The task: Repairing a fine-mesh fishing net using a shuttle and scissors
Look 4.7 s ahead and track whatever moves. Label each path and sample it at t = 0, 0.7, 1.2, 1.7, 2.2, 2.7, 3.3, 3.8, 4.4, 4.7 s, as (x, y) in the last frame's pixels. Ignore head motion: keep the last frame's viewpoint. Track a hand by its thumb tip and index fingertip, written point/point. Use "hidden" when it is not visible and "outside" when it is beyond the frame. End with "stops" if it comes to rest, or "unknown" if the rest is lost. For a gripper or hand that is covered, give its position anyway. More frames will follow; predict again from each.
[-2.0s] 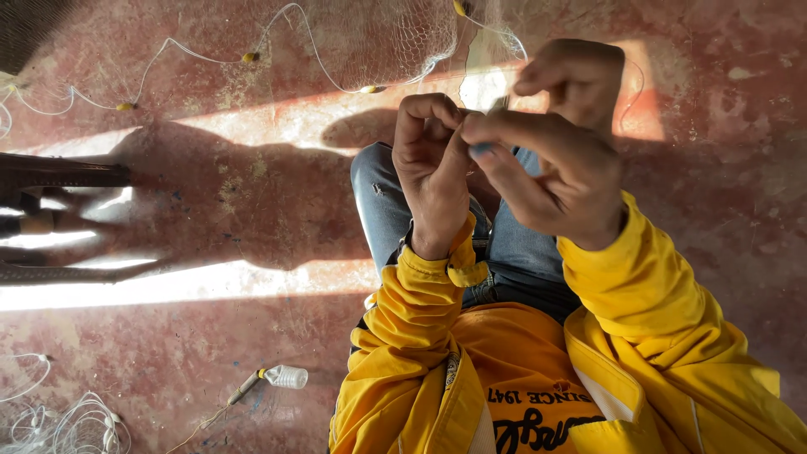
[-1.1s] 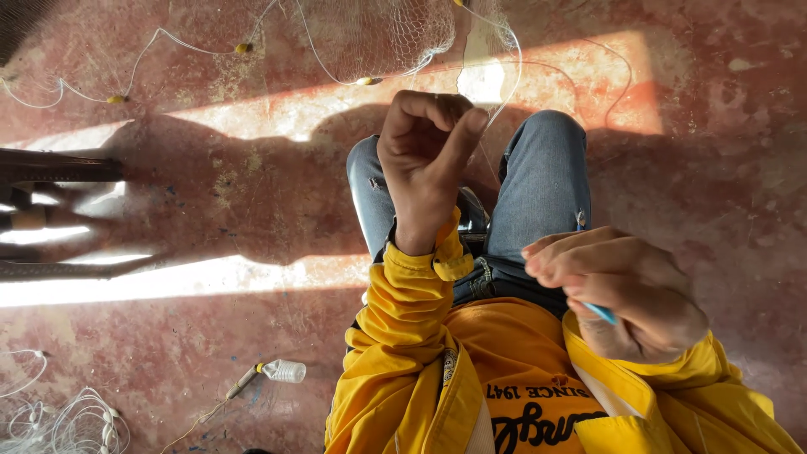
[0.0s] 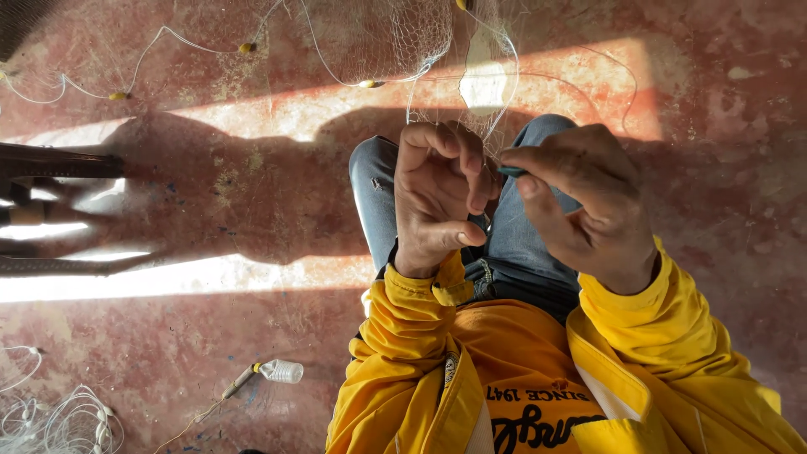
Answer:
blue netting shuttle: (512, 170) (636, 296) (503, 159) (535, 231) (585, 230) (781, 401) (646, 353) (568, 422) hidden hidden
white fine-mesh fishing net: (436, 61) (420, 65) (408, 75) (417, 74) (433, 69) (439, 72) (453, 66) (440, 59) (411, 70) (414, 60)
left hand: (479, 241)/(450, 158) (416, 214)/(451, 140) (436, 204)/(451, 155) (429, 185)/(482, 149) (485, 191)/(463, 154) (501, 181)/(468, 158) (462, 159)/(433, 133) (438, 156)/(421, 121) (435, 159)/(436, 127) (419, 177)/(420, 133)
right hand: (527, 178)/(510, 153) (594, 257)/(568, 257) (513, 165)/(516, 158) (602, 248)/(571, 229) (547, 240)/(539, 237) (683, 393)/(648, 377) (617, 365)/(592, 307) (564, 431)/(531, 452) (479, 297)/(465, 299) (474, 218)/(491, 166)

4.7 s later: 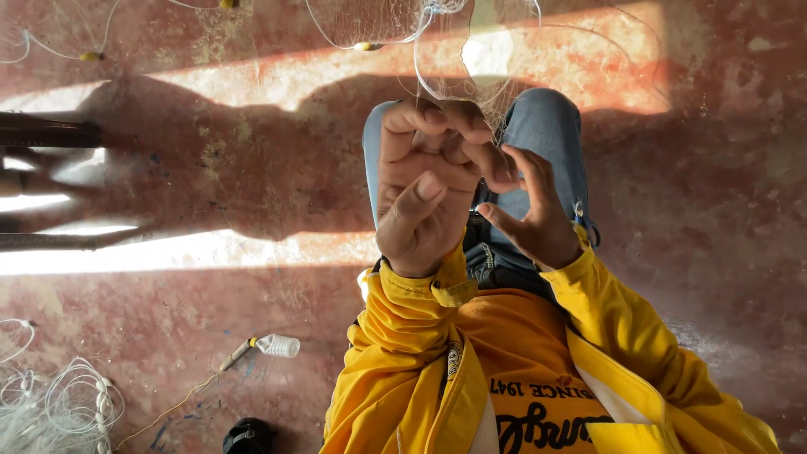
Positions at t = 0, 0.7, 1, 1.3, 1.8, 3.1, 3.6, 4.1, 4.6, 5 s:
blue netting shuttle: hidden hidden hidden (661, 235) outside (564, 421) stops
blue-handled scissors: (585, 223) (585, 223) (585, 223) (585, 223) (585, 223) (591, 223) (591, 242) (613, 227) (590, 162) (583, 171)
white fine-mesh fishing net: (436, 40) (423, 41) (418, 47) (425, 40) (448, 35) (445, 41) (438, 38) (431, 44) (452, 42) (453, 50)
left hand: (436, 181)/(440, 130) (390, 224)/(394, 162) (345, 199)/(346, 142) (358, 172)/(351, 121) (420, 151)/(421, 109) (445, 167)/(450, 114) (442, 172)/(451, 133) (456, 186)/(469, 144) (464, 201)/(477, 162) (471, 209)/(484, 166)
right hand: (484, 210)/(505, 153) (476, 219)/(465, 212) (525, 208)/(508, 190) (693, 256)/(639, 203) outside (577, 230)/(589, 200) (591, 264)/(602, 265) (608, 261)/(607, 221) (593, 144)/(610, 131) (609, 140)/(600, 137)

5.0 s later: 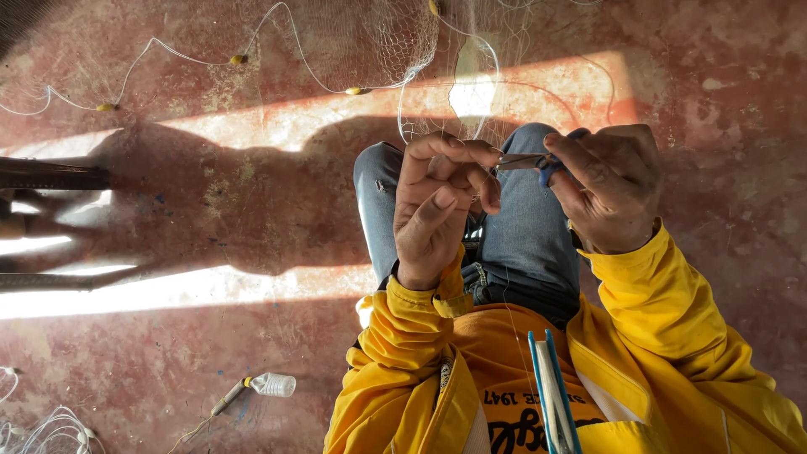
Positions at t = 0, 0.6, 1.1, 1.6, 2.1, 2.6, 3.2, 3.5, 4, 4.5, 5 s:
blue-handled scissors: (540, 161) (545, 158) (560, 148) (565, 186) (570, 195) (577, 190) (580, 206) (614, 183) (596, 185) (597, 230) (507, 253)
white fine-mesh fishing net: (426, 66) (422, 68) (414, 69) (422, 71) (424, 75) (426, 82) stops
left hand: (448, 192)/(457, 158) (450, 190)/(460, 159) (416, 180)/(419, 132) (482, 183)/(433, 124) (461, 173)/(416, 125) (450, 181)/(417, 134) (471, 193)/(433, 135) (453, 202)/(424, 150) (435, 193)/(426, 159) (436, 199)/(432, 155) (443, 207)/(434, 154)
right hand: (565, 145)/(554, 138) (551, 157)/(558, 135) (509, 189)/(532, 155) (505, 212)/(527, 185) (507, 229)/(524, 189) (511, 224)/(529, 184) (503, 251)/(517, 205) (535, 205)/(567, 189) (527, 200)/(551, 180) (572, 293)/(566, 253) (500, 306)/(485, 276)

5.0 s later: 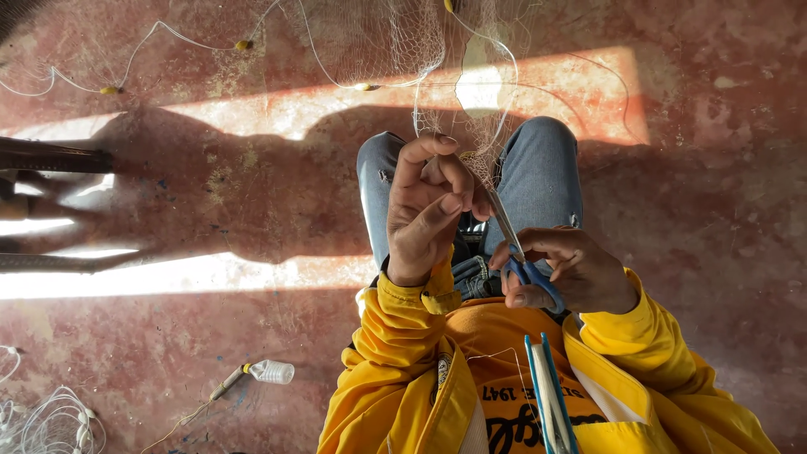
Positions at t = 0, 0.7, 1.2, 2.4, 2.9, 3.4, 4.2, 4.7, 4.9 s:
blue-handled scissors: (516, 250) (516, 247) (515, 248) (490, 252) stops
white fine-mesh fishing net: (441, 73) (436, 75) (438, 73) (429, 73) (428, 73) stops
left hand: (453, 202)/(445, 146) (460, 206)/(453, 147) (455, 201)/(446, 142) (455, 181)/(446, 129) stops
right hand: (506, 304)/(492, 272) (502, 297)/(492, 263) (504, 297)/(496, 268) (474, 303)/(464, 267) (473, 300)/(464, 262) (473, 299)/(464, 262) (474, 292)/(470, 259) stops

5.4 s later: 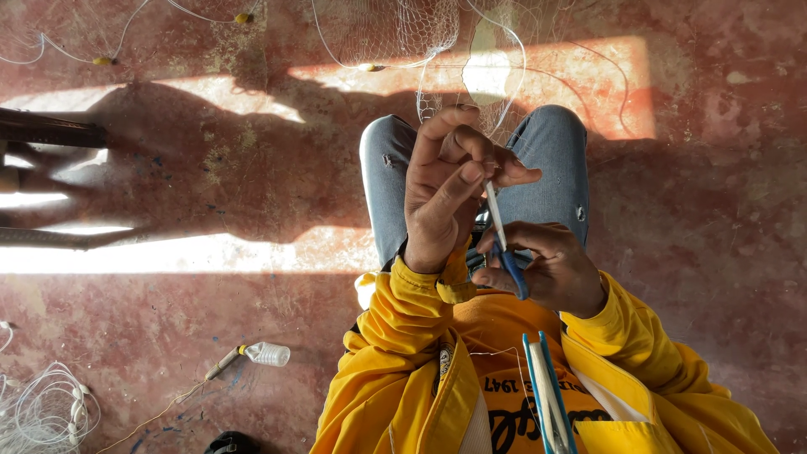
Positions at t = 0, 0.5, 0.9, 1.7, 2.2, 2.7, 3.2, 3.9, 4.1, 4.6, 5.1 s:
blue-handled scissors: (502, 241) (497, 281) (575, 234) (585, 247) (581, 244) (585, 248) (576, 247) (582, 219) (580, 218) (580, 224) (585, 226)
white fine-mesh fishing net: (441, 57) (443, 53) (443, 56) (441, 54) (444, 53) (454, 51) (458, 46) (452, 48) (452, 47) (465, 50) (460, 58)
left hand: (475, 167)/(469, 111) (450, 163)/(445, 103) (411, 158)/(419, 98) (394, 162)/(406, 100) (398, 167)/(414, 94) (405, 164)/(421, 91) (419, 165)/(430, 100) (430, 174)/(438, 103) (435, 172)/(442, 102) (401, 175)/(405, 97) (352, 181)/(349, 100)
right hand: (479, 279)/(475, 252) (486, 323)/(485, 294) (553, 253)/(562, 228) (563, 256)/(584, 253) (562, 258)/(584, 218) (566, 266)/(581, 220) (573, 269)/(565, 245) (580, 233)/(583, 204) (577, 245)/(582, 216) (577, 237)/(577, 208) (582, 235)/(583, 211)

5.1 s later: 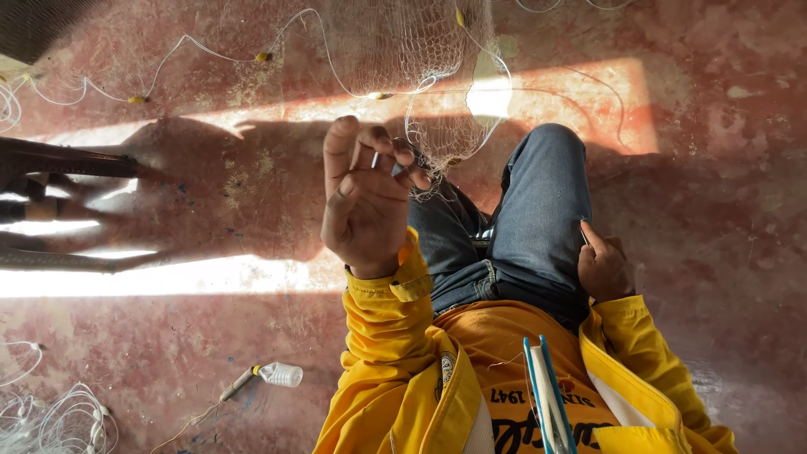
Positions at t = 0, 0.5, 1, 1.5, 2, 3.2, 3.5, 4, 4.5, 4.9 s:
blue netting shuttle: (547, 395) (547, 395) (547, 395) (547, 395) hidden (485, 160) (566, 116) (564, 137) (556, 184) hidden
white fine-mesh fishing net: (441, 76) (444, 77) (444, 76) (449, 77) (448, 75) (431, 69) (431, 68) (423, 70) (421, 79) (417, 92)
left hand: (349, 185)/(346, 115) (381, 183)/(384, 118) (389, 183)/(396, 116) (399, 188)/(403, 123) (424, 188)/(426, 130) (480, 182)/(463, 125) (478, 163)/(454, 125) (451, 160)/(435, 128) (447, 182)/(432, 134) (437, 190)/(428, 137)
right hand: (585, 246)/(584, 221) (581, 224)/(589, 223) (565, 246)/(568, 238) (551, 235)/(557, 218) (586, 448)/outside (481, 171)/(467, 143) (559, 129)/(556, 114) (558, 155)/(542, 143) (516, 177)/(505, 174) (481, 196)/(477, 186)

